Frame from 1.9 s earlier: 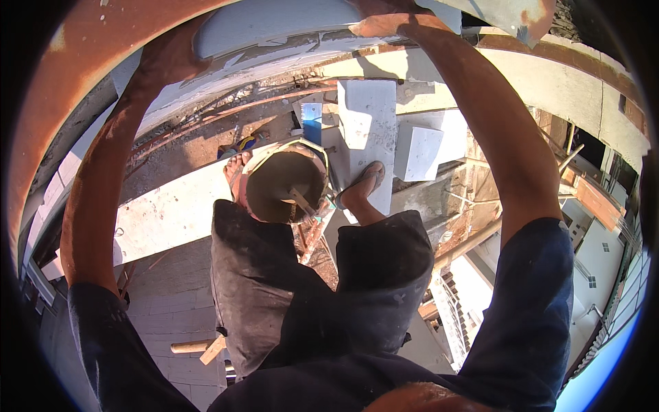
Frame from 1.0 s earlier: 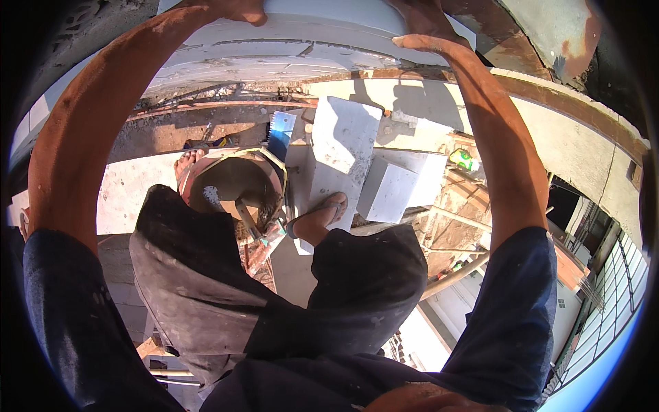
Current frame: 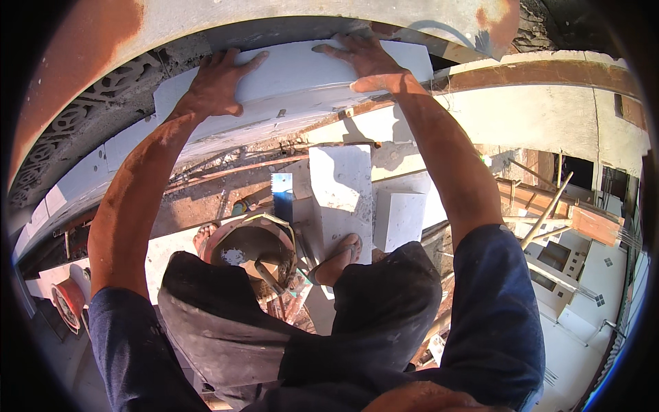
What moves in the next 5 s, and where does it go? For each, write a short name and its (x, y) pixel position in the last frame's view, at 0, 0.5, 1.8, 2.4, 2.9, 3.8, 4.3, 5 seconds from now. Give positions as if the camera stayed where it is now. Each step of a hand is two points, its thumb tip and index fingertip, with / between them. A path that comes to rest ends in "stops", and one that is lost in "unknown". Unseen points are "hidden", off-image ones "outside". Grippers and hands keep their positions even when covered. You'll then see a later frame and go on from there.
large white lightweight concrete block: (293, 74) (285, 73) (300, 88) (237, 86) stops
claw hammer with dark handle: hidden hidden (306, 248) (306, 248) (307, 248) (321, 255) (319, 286) (305, 114)
left hand: (230, 112)/(264, 54) (215, 111)/(252, 59) (247, 118)/(254, 57) (253, 77)/(252, 39) (234, 60)/(250, 32) (138, 112)/(137, 101) (171, 88)/(159, 79) (191, 107)/(175, 89)
right hand: (357, 75)/(314, 49) (333, 67)/(324, 61) (335, 362)/(340, 355) (300, 359)/(310, 354) (312, 263)/(312, 254) (321, 260)/(328, 258) (307, 291)/(319, 287) (301, 107)/(305, 112)

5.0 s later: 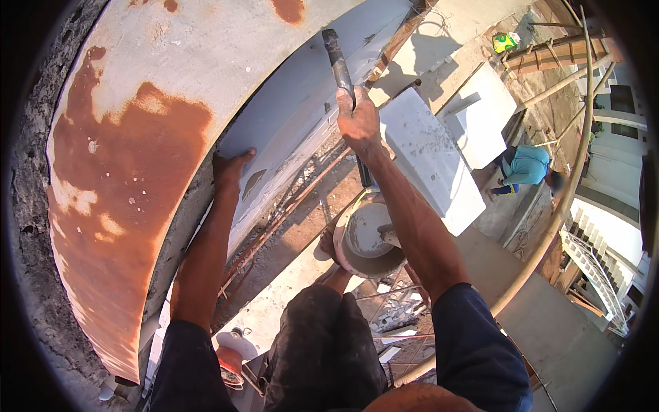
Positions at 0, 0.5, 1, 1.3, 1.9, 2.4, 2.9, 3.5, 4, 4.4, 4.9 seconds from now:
claw hammer with dark handle: (347, 95) (301, 221) (268, 213) (276, 197) (280, 222) (286, 205) (325, 270) (412, 287) (410, 283) (335, 242) (289, 199)
left hand: (255, 149)/(231, 146) (259, 146)/(235, 148) (262, 145)/(240, 148) (262, 144)/(239, 146) (265, 144)/(237, 147) (266, 144)/(238, 138) (267, 143)/(230, 133) (234, 197)/(220, 186) (231, 183)/(215, 176) (252, 142)/(241, 147) (249, 163)/(234, 166)
right hand: (340, 92)/(345, 94) (310, 235)/(310, 211) (263, 217)/(261, 196) (275, 210)/(275, 193) (265, 221)/(261, 205) (275, 207)/(272, 188) (336, 279)/(337, 260) (411, 295)/(416, 287) (413, 288)/(412, 288) (349, 234)/(337, 243) (299, 180)/(290, 187)

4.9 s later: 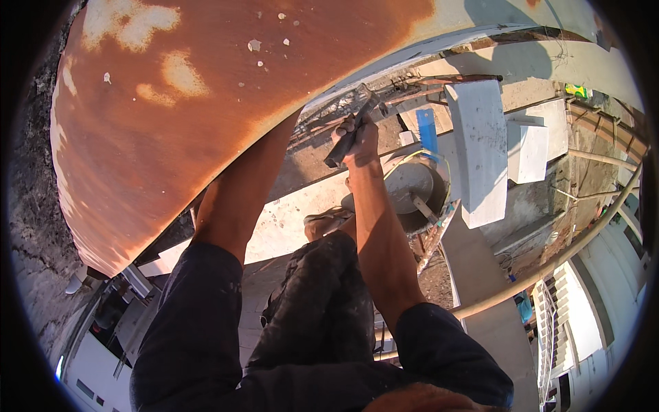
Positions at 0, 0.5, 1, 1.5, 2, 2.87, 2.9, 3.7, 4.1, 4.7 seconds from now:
claw hammer with dark handle: (353, 126) (422, 148) (495, 174) (506, 176) (528, 157) hidden hidden (478, 180) stops
mortar bucket with yellow wire handle: (414, 191) (414, 191) (414, 191) (414, 191) (414, 191) (408, 195) (405, 196) (384, 196) (363, 197) (366, 196)
mortar-covered trowel: (419, 204) (419, 204) (419, 204) (419, 204) (419, 204) (414, 193) (411, 197) (395, 193) (380, 205) (279, 117)
left hand: (325, 73)/(302, 70) (325, 60)/(302, 67) (315, 189)/(306, 185) (305, 158)/(301, 150) (378, 122)/(376, 118) (400, 167)/(397, 146) (398, 171)/(395, 146) (355, 196)/(354, 191) (337, 202)/(337, 198) (337, 218)/(347, 196)
right hand: (365, 111)/(354, 114) (405, 167)/(412, 170) (490, 182)/(496, 182) (498, 181)/(504, 183) (517, 177)/(526, 175) (416, 211)/(416, 204) (417, 212)/(417, 205) (397, 217)/(404, 212) (386, 237)/(390, 232) (314, 150)/(315, 138)

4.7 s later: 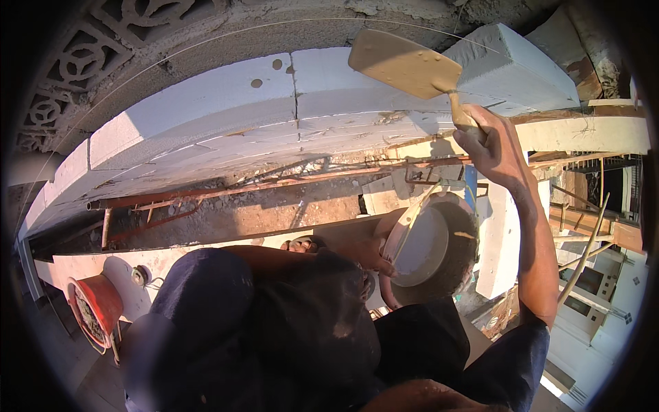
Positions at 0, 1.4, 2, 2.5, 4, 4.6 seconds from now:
mortar bucket with yellow wire handle: (428, 250) (428, 255) (429, 252) (421, 250) (212, 281) (201, 291)
mortar-covered trowel: (420, 70) (367, 123) (428, 258) (420, 259) (187, 285) (236, 176)
left hand: (394, 278)/(395, 250) (399, 263)/(397, 227) (473, 219)/(456, 192) (477, 318)/(469, 310) (164, 359)/(173, 351) (173, 348)/(173, 336)
right hand: (465, 135)/(463, 122) (405, 141)/(409, 124) (434, 300)/(438, 287) (436, 316)/(439, 297) (218, 281)/(224, 273) (322, 130)/(323, 146)

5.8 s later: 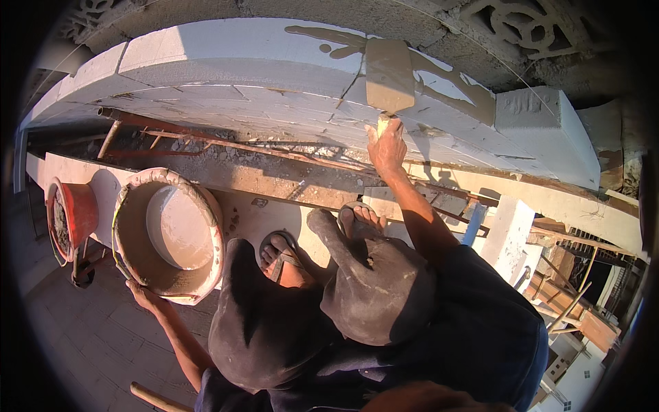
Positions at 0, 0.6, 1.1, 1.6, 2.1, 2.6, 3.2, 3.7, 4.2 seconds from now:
mortar bucket with yellow wire handle: (168, 235) (184, 223) (188, 224) (190, 226) (185, 225) (177, 230) (195, 225) stops
mortar-covered trowel: (389, 84) (193, 208) (178, 235) (358, 33) (216, 27) (192, 210) (284, 32) (204, 21) (257, 13)
left hand: (128, 281)/(134, 270) (136, 271)/(142, 256) (137, 282)/(140, 264) (148, 283)/(150, 267) (143, 278)/(147, 262) (134, 263)/(142, 249) (152, 282)/(156, 269) (154, 283)/(156, 268) (146, 283)/(152, 266)
right hand: (368, 133)/(390, 126) (218, 195)/(200, 177) (213, 202)/(228, 220) (396, 75)/(407, 74) (270, 65)/(276, 50) (212, 195)/(226, 194) (341, 38)/(347, 46) (239, 37)/(254, 25) (298, 39)/(312, 30)

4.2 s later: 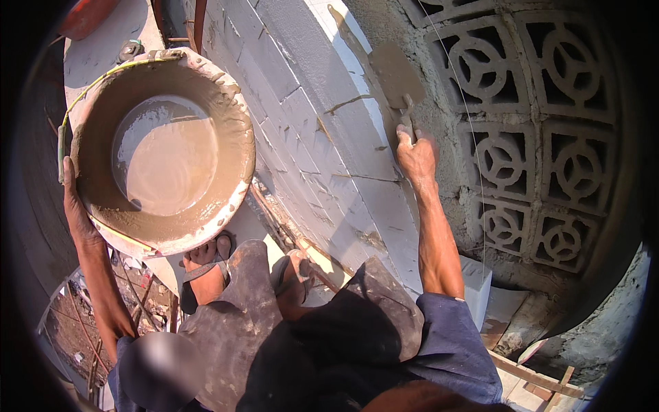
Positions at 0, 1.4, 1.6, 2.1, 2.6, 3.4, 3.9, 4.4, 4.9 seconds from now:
mortar bucket with yellow wire handle: (162, 152) (163, 157) (159, 158) (161, 155) (141, 152) (156, 154) (163, 150) (162, 155) (162, 157)
mortar-covered trowel: (399, 82) (394, 85) (375, 55) (374, 29) (420, 159) (228, 95) (175, 154) (357, 19) outside
left hand: (67, 160)/(84, 146) (73, 171)/(87, 157) (72, 173)/(86, 159) (73, 171)/(87, 155) (64, 167)/(77, 149) (68, 166)/(85, 151) (78, 146)/(95, 134) (79, 166)/(93, 153) (79, 171)/(91, 157)
right hand: (401, 128)/(405, 128) (412, 119)/(413, 135) (389, 85)/(397, 97) (378, 69)/(388, 78) (417, 203)/(416, 210) (305, 164)/(304, 127) (237, 163)/(242, 172) (419, 59)/(398, 67) (341, 9)/(346, 10)

